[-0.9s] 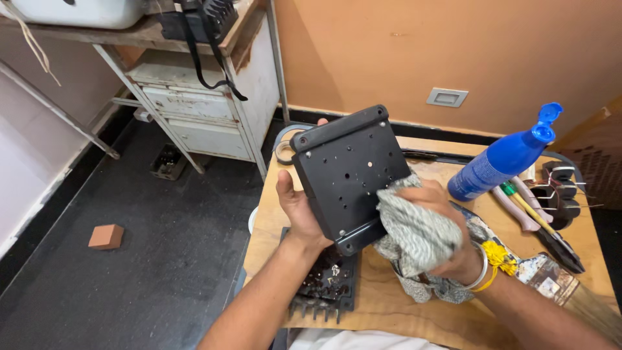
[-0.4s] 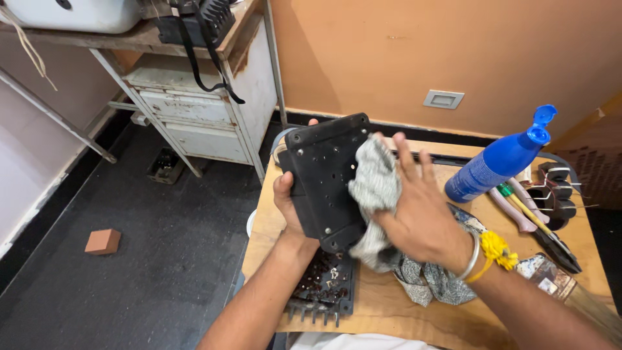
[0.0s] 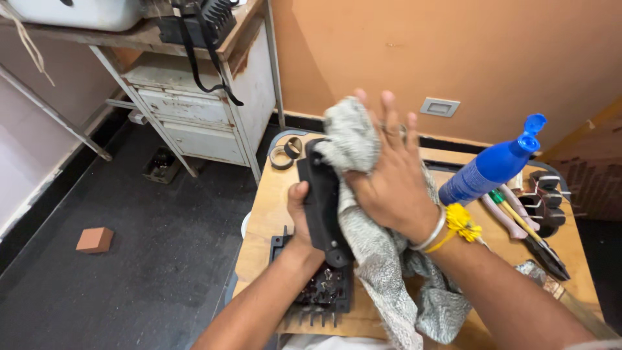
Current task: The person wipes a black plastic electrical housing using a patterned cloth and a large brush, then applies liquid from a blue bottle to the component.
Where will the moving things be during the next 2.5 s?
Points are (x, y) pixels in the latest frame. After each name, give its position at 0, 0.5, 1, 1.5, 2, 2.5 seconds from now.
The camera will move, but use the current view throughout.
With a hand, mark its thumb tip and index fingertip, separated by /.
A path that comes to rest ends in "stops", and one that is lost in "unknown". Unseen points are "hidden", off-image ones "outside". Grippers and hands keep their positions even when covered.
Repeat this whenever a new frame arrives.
black square housing plate with holes: (325, 202) (324, 213) (324, 225) (323, 236) (304, 168) (367, 164)
grey patterned cloth: (379, 233) (361, 234) (349, 227) (357, 208) (384, 233) (409, 179)
left hand: (303, 181)/(346, 151) (326, 200)/(370, 191) (303, 188)/(343, 177) (315, 189)/(355, 183) (246, 151)/(292, 125) (332, 149)/(338, 141)
right hand: (341, 170)/(339, 116) (327, 159)/(322, 125) (316, 202)/(298, 162) (332, 174)/(342, 121) (385, 234)/(385, 189) (395, 173)/(396, 147)

